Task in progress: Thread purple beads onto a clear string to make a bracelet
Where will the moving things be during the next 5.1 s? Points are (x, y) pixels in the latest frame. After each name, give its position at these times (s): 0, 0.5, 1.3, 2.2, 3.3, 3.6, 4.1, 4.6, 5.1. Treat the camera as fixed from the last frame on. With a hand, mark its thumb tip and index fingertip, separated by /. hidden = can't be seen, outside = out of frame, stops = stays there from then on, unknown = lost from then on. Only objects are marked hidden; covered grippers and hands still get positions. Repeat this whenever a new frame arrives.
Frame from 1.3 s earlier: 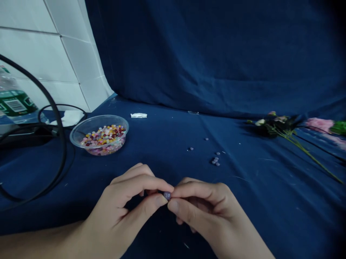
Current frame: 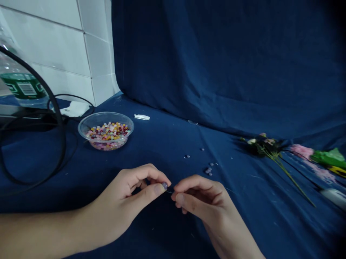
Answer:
purple bead: (164, 185) (162, 177) (162, 175) (167, 187) (169, 192) stops
clear string: (170, 192) (173, 206) (173, 200) (169, 213) (171, 205) (170, 200) stops
left hand: (165, 182)/(172, 185) (163, 173)/(171, 180) (164, 171)/(169, 179) (169, 184)/(174, 193) (171, 190)/(176, 199) (170, 189)/(175, 196) (170, 186)/(176, 197) (169, 186)/(174, 195) (170, 186)/(176, 193)
right hand: (173, 193)/(174, 191) (169, 203)/(172, 192) (174, 197)/(179, 194) (167, 201)/(179, 200) (181, 199)/(180, 203) (170, 200)/(169, 199) (180, 200)/(174, 204) (178, 202)/(172, 205) (179, 199)/(175, 201)

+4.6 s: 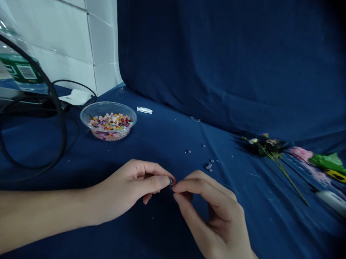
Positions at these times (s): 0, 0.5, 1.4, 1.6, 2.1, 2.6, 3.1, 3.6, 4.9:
clear string: (171, 192) (172, 193) (171, 197) (172, 197) (171, 201) (170, 213) (168, 211) (166, 196) (171, 193)
left hand: (172, 178)/(176, 187) (173, 178)/(179, 186) (173, 183)/(178, 194) (172, 182)/(177, 193) (175, 185)/(180, 196) (174, 185)/(180, 195) (175, 181)/(178, 195) (170, 173)/(176, 186) (175, 179)/(187, 192)
right hand: (181, 194)/(175, 196) (181, 191)/(179, 192) (177, 195)/(173, 195) (182, 194)/(178, 194) (177, 196)/(175, 192) (174, 197)/(173, 196) (173, 200)/(164, 205) (173, 191)/(168, 191) (167, 183)/(165, 187)

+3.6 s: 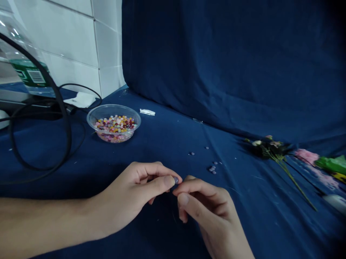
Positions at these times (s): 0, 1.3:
left hand: (177, 176)/(183, 189) (182, 183)/(195, 195)
right hand: (180, 194)/(175, 194) (173, 186)/(171, 190)

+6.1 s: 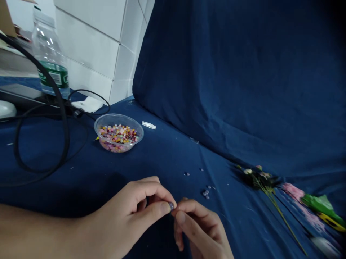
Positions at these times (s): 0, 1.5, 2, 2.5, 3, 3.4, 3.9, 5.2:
purple bead: (171, 206) (171, 208) (170, 207) (168, 202) (170, 204) (171, 208) (171, 215) (175, 224)
clear string: (174, 212) (173, 216) (171, 216) (169, 213) (174, 213) (174, 215) (176, 221) (177, 231)
left hand: (171, 201)/(176, 213) (171, 202)/(179, 209) (169, 202)/(179, 208) (169, 201)/(178, 199) (168, 199)/(180, 202) (166, 202)/(180, 208) (165, 209)/(182, 214) (173, 220)/(185, 223)
right hand: (177, 210)/(170, 218) (175, 212)/(167, 217) (174, 217)/(168, 215) (173, 215)/(168, 213) (185, 209)/(182, 212) (177, 215)/(178, 207) (180, 223)/(175, 224) (183, 224)/(179, 240)

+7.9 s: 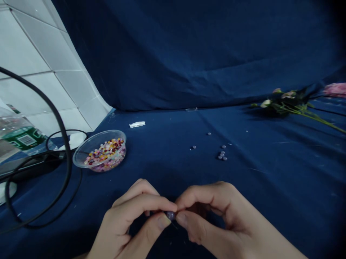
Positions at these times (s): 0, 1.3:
right hand: (172, 214)/(176, 237) (168, 201)/(174, 220)

